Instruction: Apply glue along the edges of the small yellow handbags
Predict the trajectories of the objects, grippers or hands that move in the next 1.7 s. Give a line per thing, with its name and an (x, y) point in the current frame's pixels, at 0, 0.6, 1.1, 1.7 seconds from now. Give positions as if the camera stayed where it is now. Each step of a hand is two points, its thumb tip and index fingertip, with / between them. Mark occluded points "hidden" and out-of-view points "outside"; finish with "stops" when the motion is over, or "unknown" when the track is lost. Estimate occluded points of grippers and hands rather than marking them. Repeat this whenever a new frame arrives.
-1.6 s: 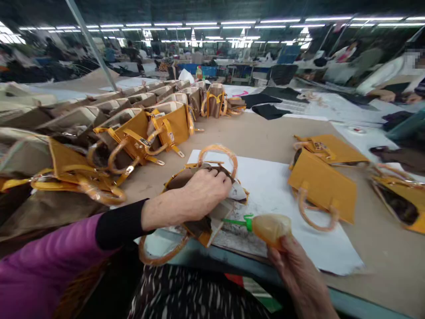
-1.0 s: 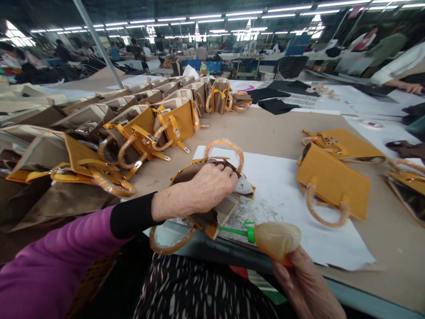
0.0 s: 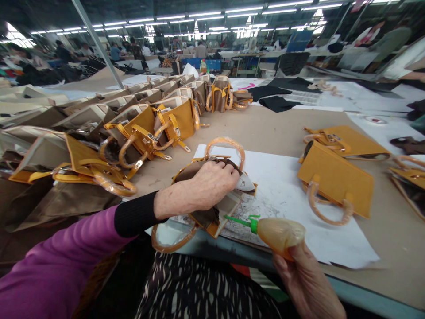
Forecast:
glue squeeze bottle with green nozzle: (278, 235) (278, 240) (279, 243) (279, 250)
right hand: (291, 238)/(283, 228) (289, 251)/(286, 251) (288, 251)/(285, 255) (291, 257)/(279, 247)

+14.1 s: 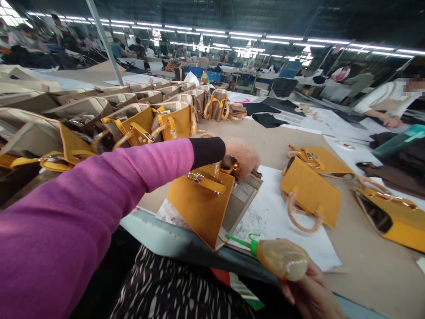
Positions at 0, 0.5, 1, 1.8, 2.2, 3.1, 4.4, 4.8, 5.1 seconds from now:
glue squeeze bottle with green nozzle: (280, 259) (288, 237) (273, 212) (263, 212) (262, 214) (259, 225) (257, 237) (256, 240) (259, 239)
right hand: (285, 262)/(275, 247) (299, 243)/(291, 231) (280, 216)/(275, 208) (270, 213)/(266, 208) (269, 215)/(267, 211) (268, 228)/(264, 226) (268, 241)/(263, 247) (268, 245)/(260, 250) (269, 248)/(262, 252)

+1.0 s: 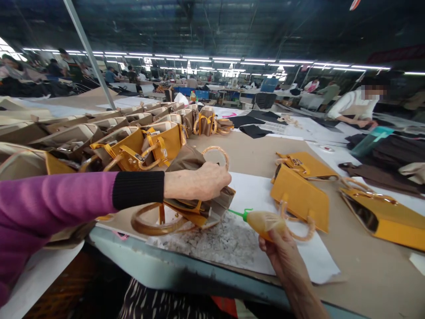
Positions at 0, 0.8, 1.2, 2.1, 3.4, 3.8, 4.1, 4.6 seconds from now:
glue squeeze bottle with green nozzle: (264, 223) (256, 224) (255, 227) (252, 239) (251, 252) (250, 257) (252, 254) (256, 259)
right hand: (270, 226)/(267, 219) (261, 224)/(259, 220) (261, 227)/(259, 222) (261, 241)/(258, 239) (260, 256)/(259, 263) (261, 260)/(256, 267) (261, 264)/(257, 269) (262, 259)/(257, 259)

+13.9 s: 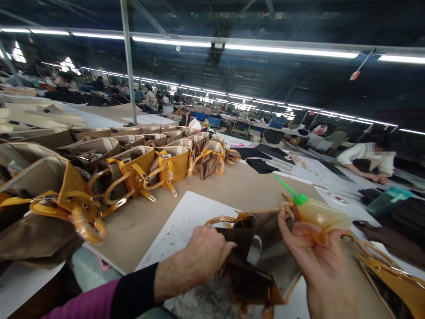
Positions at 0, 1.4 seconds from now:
small yellow handbag with brown lining: (262, 257) (229, 236)
left hand: (234, 243)/(218, 249) (235, 221)/(218, 206)

